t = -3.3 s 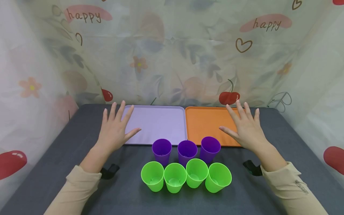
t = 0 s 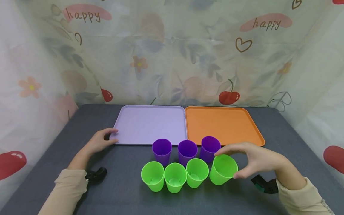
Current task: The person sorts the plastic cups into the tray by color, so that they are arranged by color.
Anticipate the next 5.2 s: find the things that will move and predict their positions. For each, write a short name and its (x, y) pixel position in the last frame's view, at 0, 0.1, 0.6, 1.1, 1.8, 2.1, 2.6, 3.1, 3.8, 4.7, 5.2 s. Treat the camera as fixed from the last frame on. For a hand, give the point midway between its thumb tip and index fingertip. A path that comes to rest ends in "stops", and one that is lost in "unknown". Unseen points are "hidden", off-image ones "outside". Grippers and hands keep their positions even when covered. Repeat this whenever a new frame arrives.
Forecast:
green plastic cup: (223, 170) (224, 168) (220, 153) (208, 135) (180, 118) (170, 117) (158, 120) (147, 121) (134, 123) (129, 128) (129, 128)
right hand: (223, 163) (224, 162) (222, 148) (210, 129) (180, 112) (170, 111) (157, 114) (146, 115) (133, 118) (128, 121) (132, 110)

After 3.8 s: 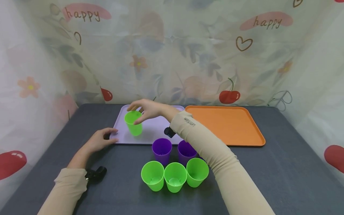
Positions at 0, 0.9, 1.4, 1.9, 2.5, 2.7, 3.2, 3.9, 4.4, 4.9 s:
right hand: (133, 117) (128, 121) (132, 109) (151, 101) (179, 127) (187, 134) (197, 156) (196, 165) stops

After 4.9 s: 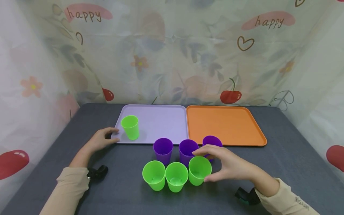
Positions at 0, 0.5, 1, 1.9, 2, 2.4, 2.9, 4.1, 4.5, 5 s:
green plastic cup: (199, 170) (202, 166) (204, 161) (188, 134) (187, 131) (179, 123) (173, 118) (158, 117) (153, 120) (150, 125)
right hand: (198, 164) (201, 161) (204, 154) (189, 127) (187, 124) (179, 116) (172, 110) (157, 110) (151, 114) (148, 117)

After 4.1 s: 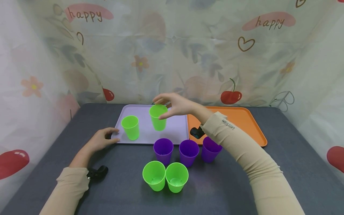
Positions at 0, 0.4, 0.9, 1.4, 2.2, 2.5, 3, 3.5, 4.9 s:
green plastic cup: (159, 118) (154, 121) (150, 125) (149, 126) stops
right hand: (157, 110) (151, 114) (148, 118) (146, 119) (146, 120) (146, 120) (147, 113) (158, 114) (176, 171)

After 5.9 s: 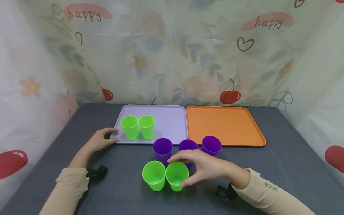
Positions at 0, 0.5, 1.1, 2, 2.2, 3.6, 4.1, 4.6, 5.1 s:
green plastic cup: (177, 176) (179, 174) (182, 169) (185, 145) (186, 139) (177, 120) (173, 116) (170, 118) (167, 123)
right hand: (175, 171) (177, 169) (181, 163) (185, 138) (185, 131) (176, 111) (172, 108) (168, 110) (164, 115)

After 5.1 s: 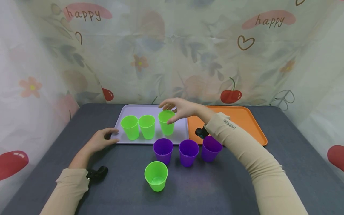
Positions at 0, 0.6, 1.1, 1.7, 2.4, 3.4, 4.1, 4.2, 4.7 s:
right hand: (164, 115) (162, 116) (162, 118) (161, 119) (161, 119) (159, 115) (165, 135) (165, 142) (162, 164)

